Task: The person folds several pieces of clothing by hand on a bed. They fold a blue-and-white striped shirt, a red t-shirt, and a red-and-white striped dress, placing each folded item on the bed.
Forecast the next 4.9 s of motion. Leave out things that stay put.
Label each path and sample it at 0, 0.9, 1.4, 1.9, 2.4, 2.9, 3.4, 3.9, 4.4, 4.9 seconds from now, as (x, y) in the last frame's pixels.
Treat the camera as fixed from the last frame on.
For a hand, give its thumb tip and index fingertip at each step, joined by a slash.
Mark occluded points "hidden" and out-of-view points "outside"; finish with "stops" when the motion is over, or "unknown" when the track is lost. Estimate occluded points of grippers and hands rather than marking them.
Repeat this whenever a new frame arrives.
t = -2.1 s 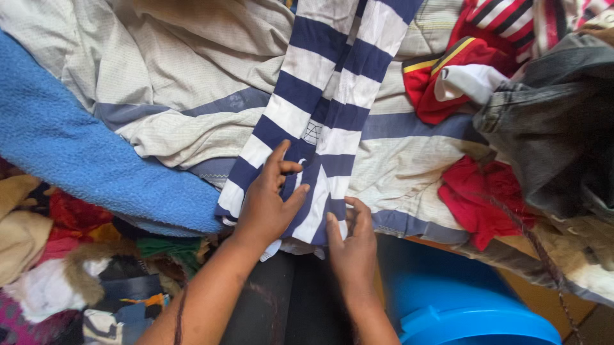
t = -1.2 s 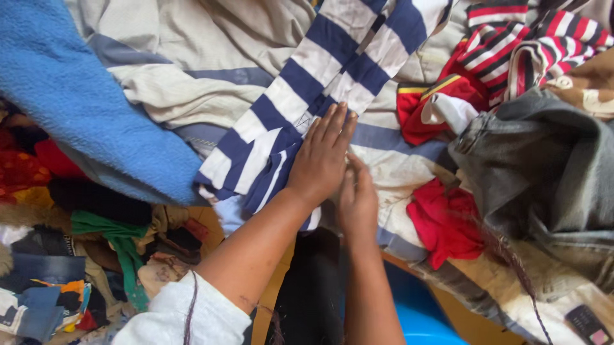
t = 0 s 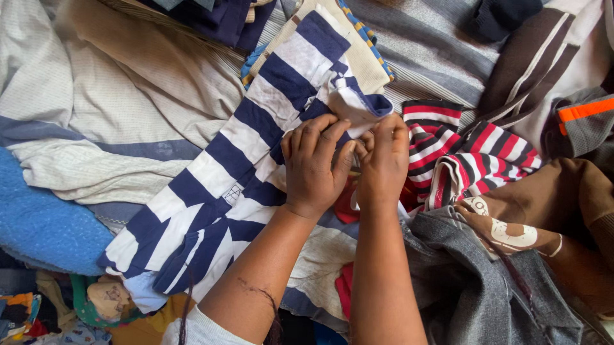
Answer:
blue-and-white striped shirt: (264, 158) (244, 137) (262, 151) (257, 140) (283, 153) (284, 153) (265, 177) (247, 187) (227, 198) (228, 196)
left hand: (351, 143)/(346, 119) (368, 77)/(368, 63) (334, 163)/(339, 132) (319, 171)/(306, 128) (319, 54)/(298, 22) (325, 47)/(315, 42) (227, 161)/(248, 143) (202, 173)/(217, 168) (184, 200)/(194, 193) (197, 180)/(217, 167)
right hand: (391, 119)/(383, 118) (409, 95)/(406, 83) (380, 93)/(374, 114) (363, 91)/(359, 90) (382, 85)/(387, 58) (375, 87)/(381, 72) (310, 198)/(316, 186) (282, 225)/(274, 206) (261, 239)/(248, 224) (234, 232)/(242, 208)

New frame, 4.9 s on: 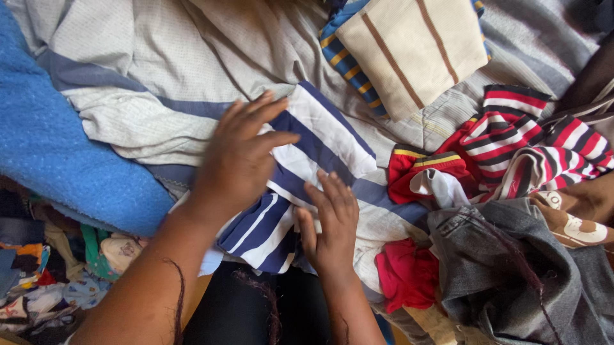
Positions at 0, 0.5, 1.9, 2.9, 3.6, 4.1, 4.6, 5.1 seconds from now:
blue-and-white striped shirt: (297, 172) (302, 179) (291, 174) (243, 227) (209, 225) (219, 230) (222, 242) (252, 214)
left hand: (269, 152)/(292, 141) (314, 89)/(286, 58) (326, 132)/(335, 91) (183, 242)/(194, 229) (142, 243)/(160, 219) (215, 213)/(218, 185) (198, 225)/(223, 206) (226, 176)/(255, 166)
right hand: (297, 211)/(308, 187) (374, 175)/(372, 177) (340, 143)/(355, 118) (269, 294)/(274, 277) (229, 272)/(231, 271) (284, 245)/(292, 227) (288, 287)/(290, 227) (328, 233)/(310, 202)

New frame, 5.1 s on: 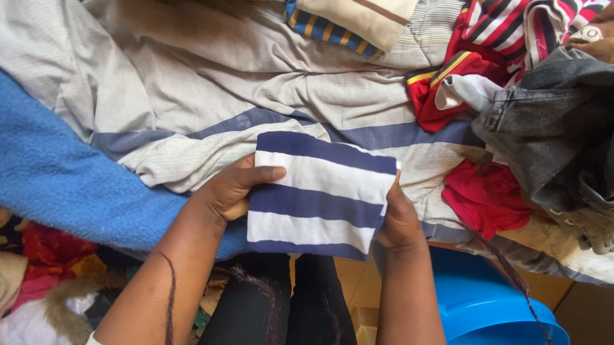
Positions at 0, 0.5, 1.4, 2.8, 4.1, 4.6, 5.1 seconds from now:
blue-and-white striped shirt: (321, 196) (350, 128) (340, 108) (344, 108) (346, 125) (345, 123) (386, 124)
left hand: (284, 167)/(301, 154) (323, 133)/(317, 111) (405, 101)/(403, 86) (299, 150)/(310, 133) (326, 126)/(315, 115) (320, 117)/(294, 98) (335, 141)/(345, 112)
right hand: (396, 176)/(364, 165) (381, 147)/(381, 133) (394, 108)/(399, 101) (360, 161)/(372, 161) (380, 147)/(385, 147) (367, 144)/(379, 139) (416, 142)/(420, 125)

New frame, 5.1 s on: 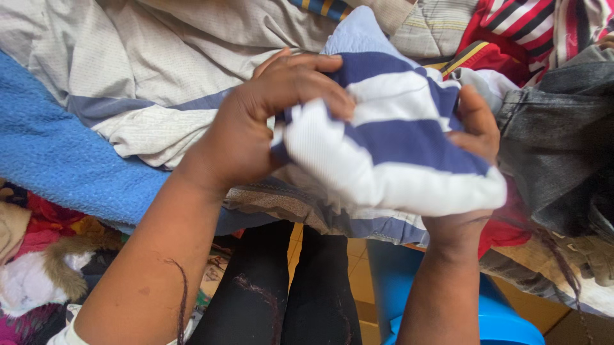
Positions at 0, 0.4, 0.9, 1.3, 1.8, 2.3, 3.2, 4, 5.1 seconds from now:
blue-and-white striped shirt: (389, 134) (344, 148) (349, 146) (345, 141) (347, 141) (339, 144) (333, 149) (342, 143) (339, 152)
left hand: (326, 148)/(339, 116) (285, 161)/(291, 134) (336, 105)/(324, 61) (348, 97)/(368, 65) (338, 97)/(340, 82) (309, 103)/(308, 90) (330, 132)/(315, 107) (316, 121)/(320, 122) (323, 126)/(323, 110)
right hand: (422, 157)/(429, 138) (403, 191)/(400, 178) (397, 118)/(409, 109) (368, 102)/(376, 82) (382, 105)/(396, 94) (404, 128)/(404, 124) (336, 142)/(337, 129) (333, 183)/(328, 165) (404, 133)/(404, 125)

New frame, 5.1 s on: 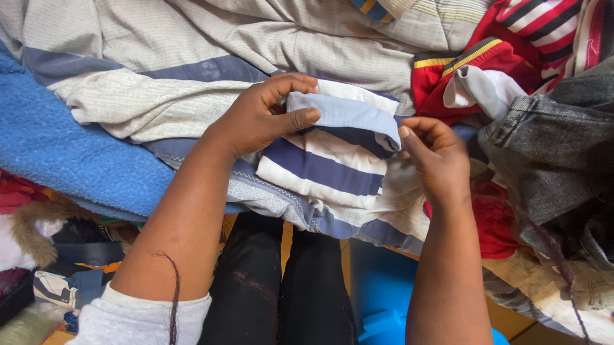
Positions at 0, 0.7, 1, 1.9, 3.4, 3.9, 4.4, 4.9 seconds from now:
blue-and-white striped shirt: (331, 144) (332, 136) (325, 129) (330, 135) (354, 116) (338, 111) (339, 105) (367, 59)
left hand: (316, 112)/(318, 94) (385, 141)/(387, 127) (375, 138)/(383, 119) (284, 111)/(278, 77) (333, 116)/(345, 110) (288, 73)/(308, 77) (314, 107)/(309, 82) (310, 64)/(328, 3)
right hand: (404, 130)/(405, 122) (398, 128)/(404, 116) (413, 129)/(414, 121) (384, 125)/(372, 111) (484, 139)/(428, 99) (397, 107)/(377, 101) (363, 117)/(354, 107) (398, 109)/(387, 76)

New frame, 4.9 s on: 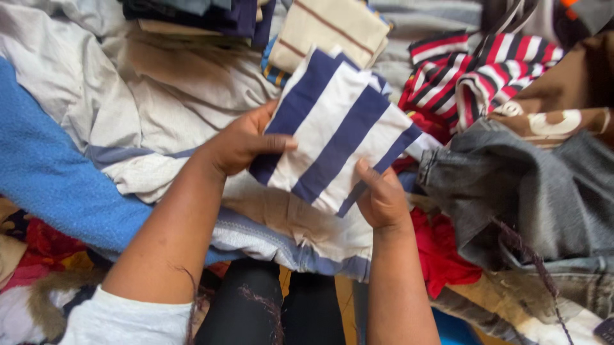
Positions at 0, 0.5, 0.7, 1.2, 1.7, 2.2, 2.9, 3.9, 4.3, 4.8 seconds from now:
blue-and-white striped shirt: (338, 132) (347, 18) (345, 2) outside outside (382, 21) stops
red t-shirt with yellow trim: (432, 125) (432, 125) (432, 125) (432, 125) (432, 125) (432, 125) (428, 129) (299, 311) outside outside
left hand: (295, 144)/(306, 104) (294, 37)/(285, 18) (288, 45)/(270, 17) (367, 15)/outside (367, 15)/outside (395, 91)/(408, 51) (448, 190)/(449, 174) outside outside unknown
right hand: (362, 164)/(354, 141) (366, 39)/(375, 30) (369, 20)/(400, 8) (373, 8)/outside (375, 9)/outside (410, 89)/(441, 56) (455, 182)/(448, 177) (327, 312)/(291, 299) outside outside

